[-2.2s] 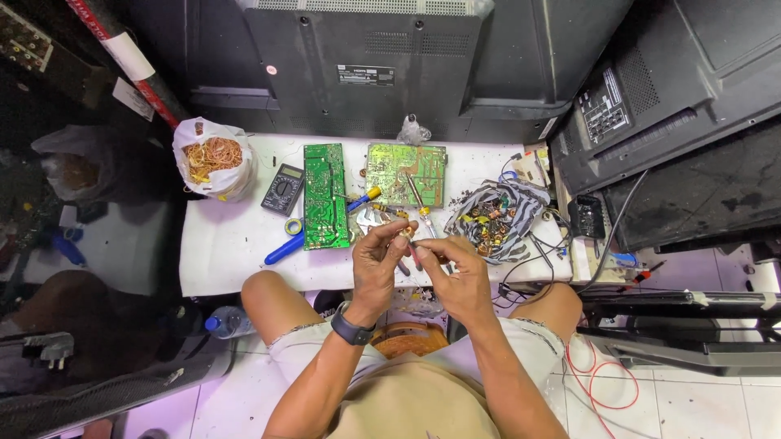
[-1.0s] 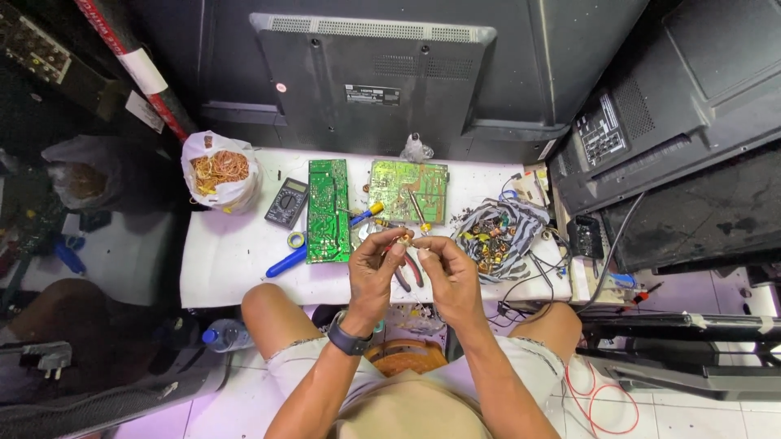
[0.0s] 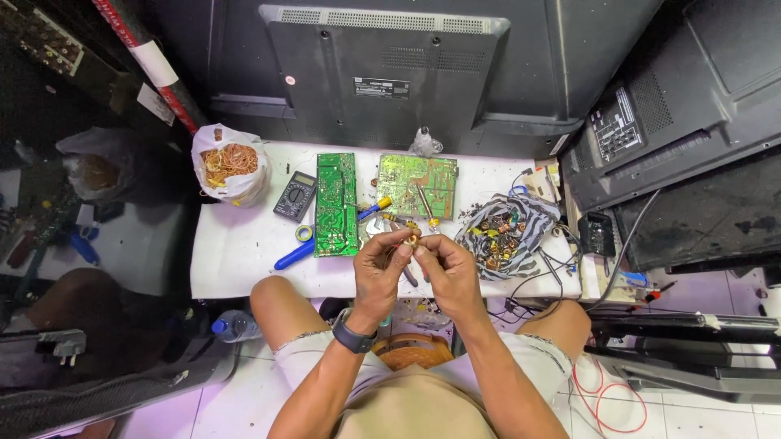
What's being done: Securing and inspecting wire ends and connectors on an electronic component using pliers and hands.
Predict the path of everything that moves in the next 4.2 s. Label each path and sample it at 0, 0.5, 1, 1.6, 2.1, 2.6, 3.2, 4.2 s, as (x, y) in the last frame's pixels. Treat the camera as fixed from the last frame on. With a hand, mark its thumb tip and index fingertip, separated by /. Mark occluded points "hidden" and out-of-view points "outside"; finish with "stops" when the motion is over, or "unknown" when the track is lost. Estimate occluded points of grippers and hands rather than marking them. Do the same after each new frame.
small copper-wound ring coil: (411, 239) (415, 235) (414, 233) (413, 233) (411, 228) (400, 232) stops
left hand: (413, 246)/(413, 229) (416, 243)/(413, 225) (415, 240)/(410, 222) (415, 238)/(410, 220) (410, 235)/(407, 218) (398, 237)/(400, 219) (401, 243)/(402, 228) (396, 241)/(394, 222)
right hand: (415, 248)/(410, 252) (418, 243)/(414, 247) (415, 248)/(419, 231) (409, 245)/(420, 217) (420, 233)/(417, 227) (408, 251)/(411, 257) (411, 255)/(413, 244) (404, 243)/(403, 242)

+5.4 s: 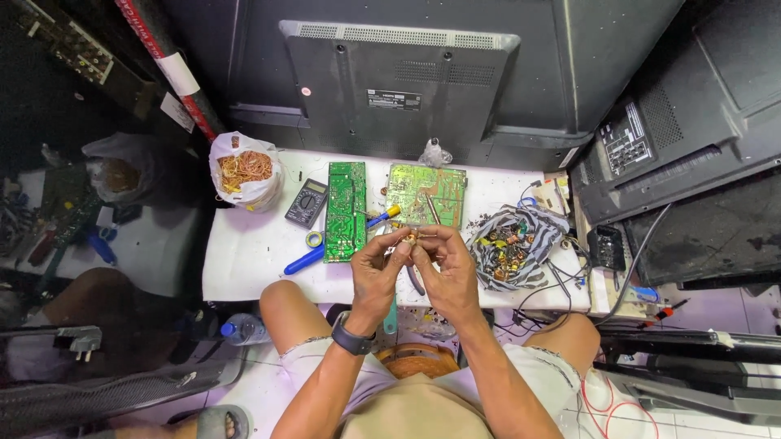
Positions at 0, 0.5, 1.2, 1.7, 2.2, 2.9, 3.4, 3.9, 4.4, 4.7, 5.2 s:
small copper-wound ring coil: (411, 238) (410, 238) (387, 218) (398, 237) (397, 239) (401, 235) (405, 239) (360, 206) (394, 230) (402, 237) (403, 237)
left hand: (408, 243)/(408, 225) (410, 245)/(408, 229) (385, 227)/(384, 207) (399, 242)/(397, 223) (398, 241)/(396, 222) (402, 242)/(398, 222) (404, 246)/(404, 229) (356, 212)/(356, 196) (396, 236)/(394, 217) (402, 242)/(400, 221) (403, 241)/(401, 221)
right hand: (413, 247)/(419, 229) (417, 242)/(413, 234) (420, 310)/(431, 310) (402, 252)/(401, 246) (407, 254)/(401, 240) (405, 246)/(405, 225) (412, 257)/(409, 255) (403, 323)/(427, 326) (406, 248)/(410, 230) (408, 250)/(406, 242) (408, 250)/(405, 236)

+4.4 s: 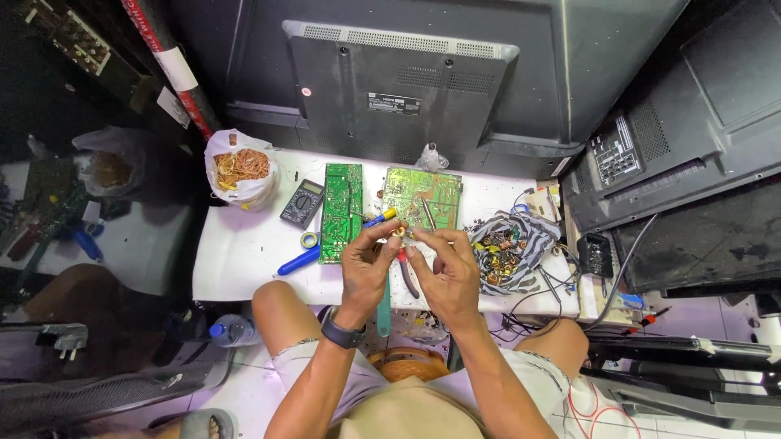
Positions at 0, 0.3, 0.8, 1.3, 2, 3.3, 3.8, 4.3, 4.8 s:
small copper-wound ring coil: (399, 232) (407, 238) (408, 239) (408, 241) (409, 249) (401, 244) stops
left hand: (401, 238)/(399, 219) (407, 243)/(406, 223) (408, 243)/(407, 223) (412, 248)/(407, 227) (410, 256)/(416, 238) (405, 250)/(405, 230) (410, 250)/(414, 231) (409, 248)/(414, 229) (403, 247)/(410, 233)
right hand: (411, 250)/(416, 232) (412, 251)/(411, 244) (412, 251)/(410, 237) (416, 251)/(412, 231) (404, 263)/(417, 264) (403, 255)/(400, 253) (404, 248)/(406, 255) (416, 250)/(416, 244) (409, 273)/(422, 277)

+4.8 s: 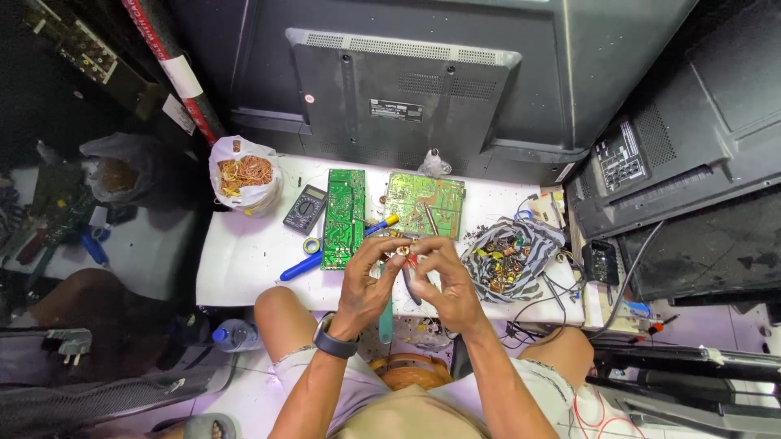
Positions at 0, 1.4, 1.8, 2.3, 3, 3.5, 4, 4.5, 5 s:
small copper-wound ring coil: (403, 251) (395, 243) (405, 249) (403, 245) (409, 249) (358, 220) (390, 242) (402, 250) (401, 251)
left hand: (401, 255)/(409, 241) (398, 247)/(399, 230) (409, 255)/(410, 237) (404, 249)/(409, 233) (411, 254)/(416, 236) (359, 225)/(362, 210) (393, 248)/(396, 227) (404, 256)/(406, 236) (402, 257)/(408, 238)
right hand: (407, 281)/(421, 285) (411, 274)/(413, 252) (408, 260)/(403, 258) (411, 264)/(411, 246) (417, 263)/(415, 259) (463, 302)/(472, 313) (418, 270)/(416, 253) (410, 261)/(404, 261) (407, 262)/(404, 259)

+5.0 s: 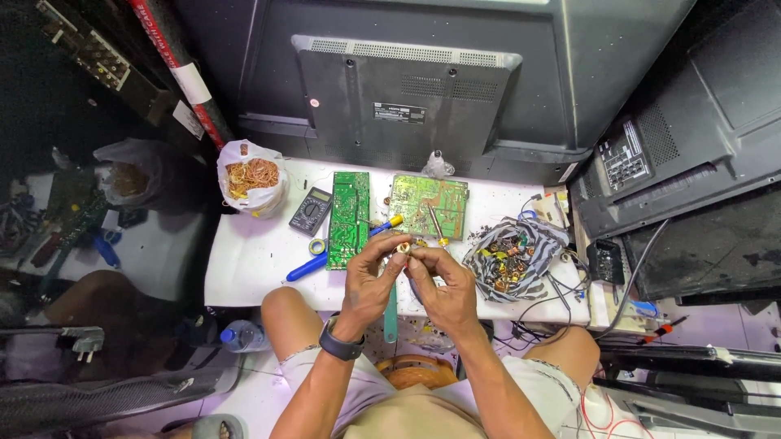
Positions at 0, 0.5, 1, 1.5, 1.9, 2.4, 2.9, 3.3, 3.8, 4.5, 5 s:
small copper-wound ring coil: (404, 248) (413, 252) (407, 245) (412, 246) (407, 242) (411, 248) (415, 247) (421, 252) (420, 257) (419, 251) (420, 250)
left hand: (405, 253)/(411, 235) (414, 255)/(422, 239) (409, 249)/(416, 232) (411, 250)/(420, 234) (405, 245)/(412, 227) (410, 253)/(415, 231) (413, 254)/(412, 232) (414, 255)/(413, 251) (413, 258)/(410, 254) (405, 255)/(406, 251) (412, 249)/(415, 246)
right hand: (410, 258)/(408, 255) (420, 256)/(414, 255) (414, 258)/(407, 252) (414, 259)/(423, 240) (414, 260)/(422, 233) (419, 261)/(422, 234) (420, 253)/(416, 234) (417, 261)/(419, 239) stops

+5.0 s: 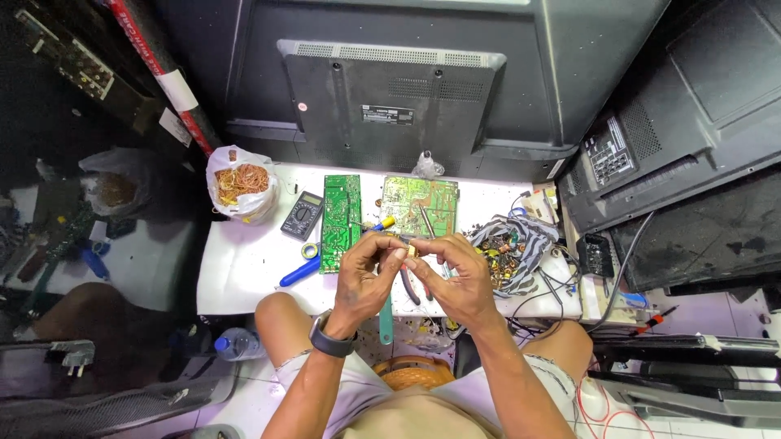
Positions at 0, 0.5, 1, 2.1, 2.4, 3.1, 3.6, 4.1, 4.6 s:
small copper-wound ring coil: (410, 250) (413, 246) (414, 247) (410, 248) (408, 247) (374, 233) (377, 236) (387, 247) (390, 253)
left hand: (402, 249)/(405, 247) (405, 251)/(413, 232) (418, 255)/(418, 232) (409, 256)/(412, 242) (408, 255)/(411, 242) (371, 238)/(374, 225) (373, 241)/(378, 229) (383, 255)/(382, 238) (394, 259)/(390, 242)
right hand: (409, 261)/(413, 242) (413, 255)/(421, 242) (422, 251)/(425, 248) (437, 253)/(440, 253) (418, 265)/(431, 249) (401, 263)/(404, 241) (439, 260)/(435, 271) (413, 257)/(409, 243) (406, 260)/(406, 251)

